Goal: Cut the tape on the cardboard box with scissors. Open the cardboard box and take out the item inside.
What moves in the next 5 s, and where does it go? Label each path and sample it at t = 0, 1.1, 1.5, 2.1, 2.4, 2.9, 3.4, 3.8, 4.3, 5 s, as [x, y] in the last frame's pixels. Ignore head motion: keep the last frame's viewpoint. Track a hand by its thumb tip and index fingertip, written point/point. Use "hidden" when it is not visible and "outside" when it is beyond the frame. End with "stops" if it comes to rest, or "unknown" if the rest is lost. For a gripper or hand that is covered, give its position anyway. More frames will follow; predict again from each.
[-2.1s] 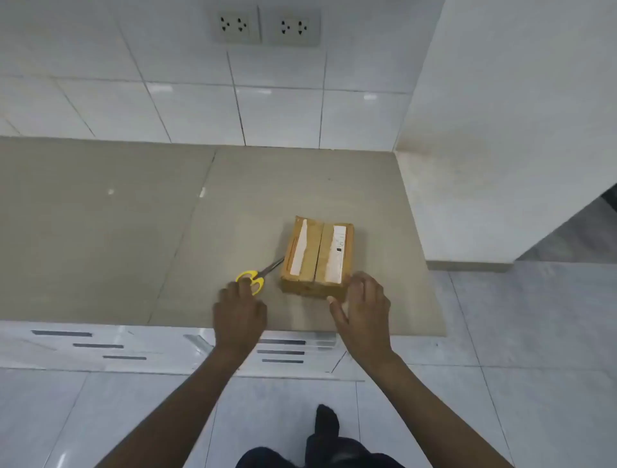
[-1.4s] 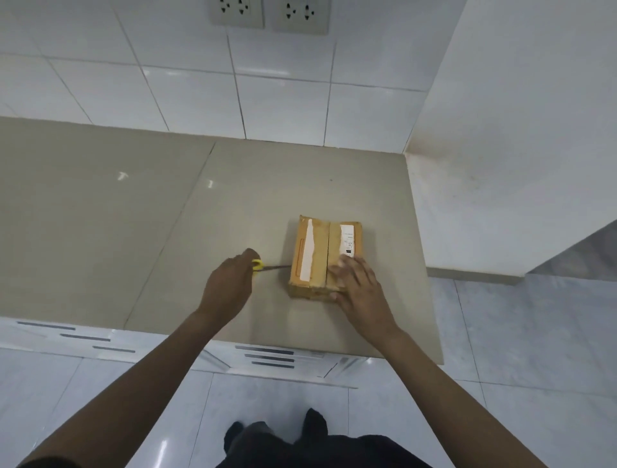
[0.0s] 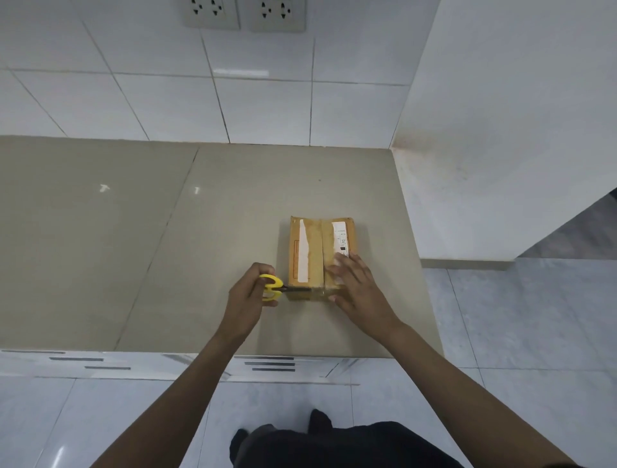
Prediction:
yellow-handled scissors: [281, 288] [238, 291] [251, 297] stops
brown cardboard box: [322, 257] [322, 257] [323, 266] [325, 264] [325, 264] [327, 261] [322, 268] [323, 269] stops
strip of clear tape: [322, 251] [332, 273] [357, 256] [472, 219] [420, 272] [431, 269] [431, 269] [431, 269] hidden hidden
left hand: [263, 277]/[276, 278] [239, 297]/[233, 297] [337, 281]/[319, 247] [342, 280]/[320, 250] [342, 281]/[320, 250] [350, 301]/[315, 234] [266, 276]/[251, 246] [275, 284]/[282, 259] [316, 275]/[287, 253] [310, 310]/[281, 253]
right hand: [330, 293]/[327, 266] [342, 276]/[334, 279] [368, 258]/[357, 262] [485, 233]/[473, 230] [411, 281]/[403, 271] [368, 283]/[372, 270] [366, 258]/[373, 240] [360, 258]/[354, 259] [366, 250]/[362, 290] [330, 246]/[336, 232]

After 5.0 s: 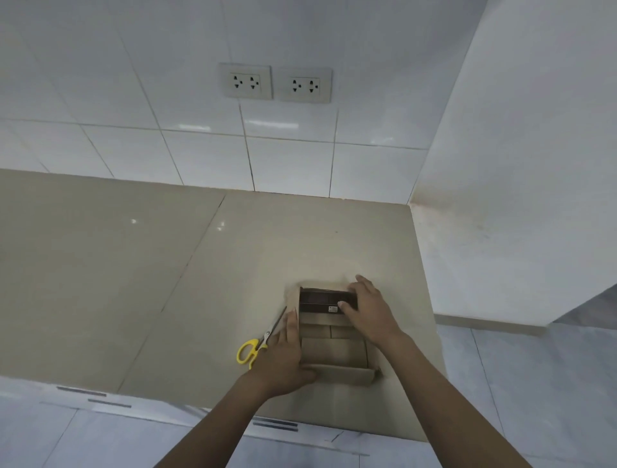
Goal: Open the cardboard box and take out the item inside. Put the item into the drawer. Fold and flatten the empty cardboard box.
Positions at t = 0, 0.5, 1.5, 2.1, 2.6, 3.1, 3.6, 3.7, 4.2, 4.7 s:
yellow-handled scissors: [260, 344] [260, 344] [260, 344] [260, 344] [260, 344] [260, 344] [260, 344] [260, 344] [260, 344] [270, 331]
brown cardboard box: [332, 331] [333, 328] [333, 323] [333, 323] [333, 323] [333, 323] [333, 323] [333, 323] [335, 315] [326, 286]
small dark rectangular package: [325, 302] [327, 307] [244, 389] [245, 390] [238, 450] [260, 442] hidden hidden hidden hidden
white drawer: [275, 421] [275, 421] [275, 421] [260, 419] [256, 456] [242, 466] [263, 416] stops
left hand: [315, 371]/[291, 306] [315, 370]/[293, 306] [216, 443]/[231, 448] [223, 410]/[258, 417] [211, 467]/outside outside [237, 411]/[266, 409] [238, 410]/[266, 412] [264, 379]/[266, 384] [258, 366]/[257, 352]
right hand: [341, 303]/[348, 288] [335, 322]/[350, 302] [258, 407]/[270, 382] [261, 403]/[272, 375] outside/[258, 445] [264, 460]/[263, 442] [293, 431]/[290, 411] [298, 430]/[291, 405] [298, 362]/[305, 338] [322, 284]/[318, 284]

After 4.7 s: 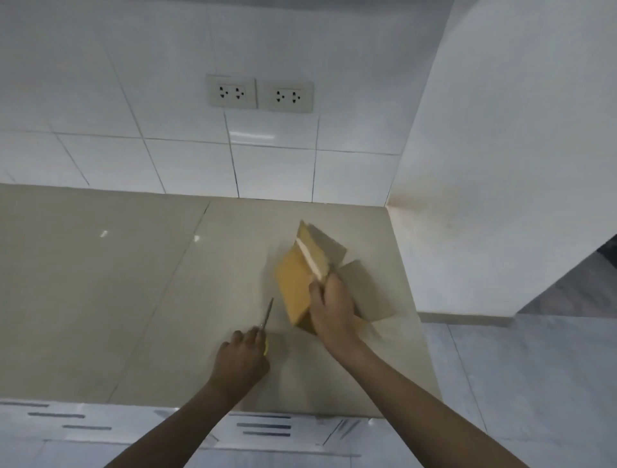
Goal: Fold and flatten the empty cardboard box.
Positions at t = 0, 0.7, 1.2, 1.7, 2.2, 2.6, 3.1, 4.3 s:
yellow-handled scissors: [264, 328] [252, 295] [271, 326] [275, 326] [280, 326] [259, 370] [240, 352] [240, 352]
brown cardboard box: [318, 280] [307, 299] [302, 294] [301, 293] [298, 293] [296, 296] [305, 296] [301, 291]
strip of clear tape: hidden [304, 289] [304, 289] [304, 289] [304, 289] [301, 291] [338, 266] hidden
left hand: [255, 362]/[253, 350] [243, 302]/[258, 285] [248, 343]/[265, 331] [268, 337]/[293, 326] [268, 341]/[284, 317] [250, 367]/[261, 363] [330, 305]/[309, 276] [322, 296]/[298, 276]
right hand: [315, 276]/[312, 277] [345, 335]/[377, 327] [324, 308]/[313, 290] [337, 313]/[315, 292] [304, 320]/[303, 305] [311, 294]/[306, 293] [356, 266]/[345, 264] [367, 301]/[370, 303]

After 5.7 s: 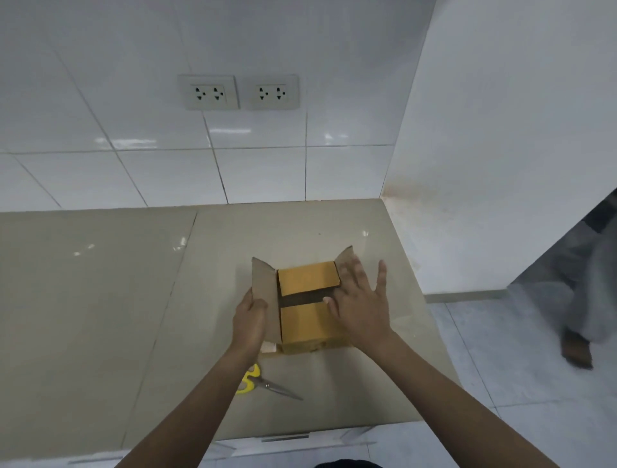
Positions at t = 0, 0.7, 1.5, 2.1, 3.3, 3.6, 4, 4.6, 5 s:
brown cardboard box: [308, 305] [309, 313] [313, 299] [316, 260] [313, 326] [314, 325] [323, 319] [394, 391] [514, 438]
left hand: [260, 304]/[272, 290] [257, 310]/[269, 302] [259, 310]/[268, 301] [264, 281]/[291, 259] [285, 308]/[271, 292] [264, 318]/[235, 315] [259, 308]/[246, 304] [307, 377]/[287, 354] [414, 408]/[390, 370]
right hand: [327, 298]/[342, 304] [317, 333]/[327, 342] [340, 262]/[345, 242] [384, 267]/[377, 238] [349, 307]/[358, 287] [357, 311]/[369, 292] [374, 313]/[381, 281] [455, 375]/[455, 337] [575, 427]/[573, 385]

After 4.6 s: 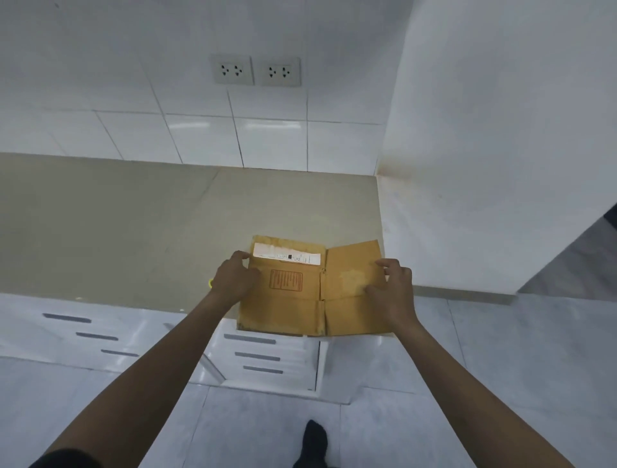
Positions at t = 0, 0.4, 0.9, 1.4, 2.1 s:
brown cardboard box: [316, 288] [391, 325] [530, 333] [542, 312] [479, 297]
left hand: [254, 266]/[247, 254] [322, 293]/[316, 272] [466, 303]/[454, 288] [492, 286]/[479, 286] [452, 285]/[444, 289]
right hand: [370, 288]/[377, 262] [453, 334]/[461, 305] [601, 343]/[601, 325] [595, 314]/[591, 304] [510, 296]/[508, 294]

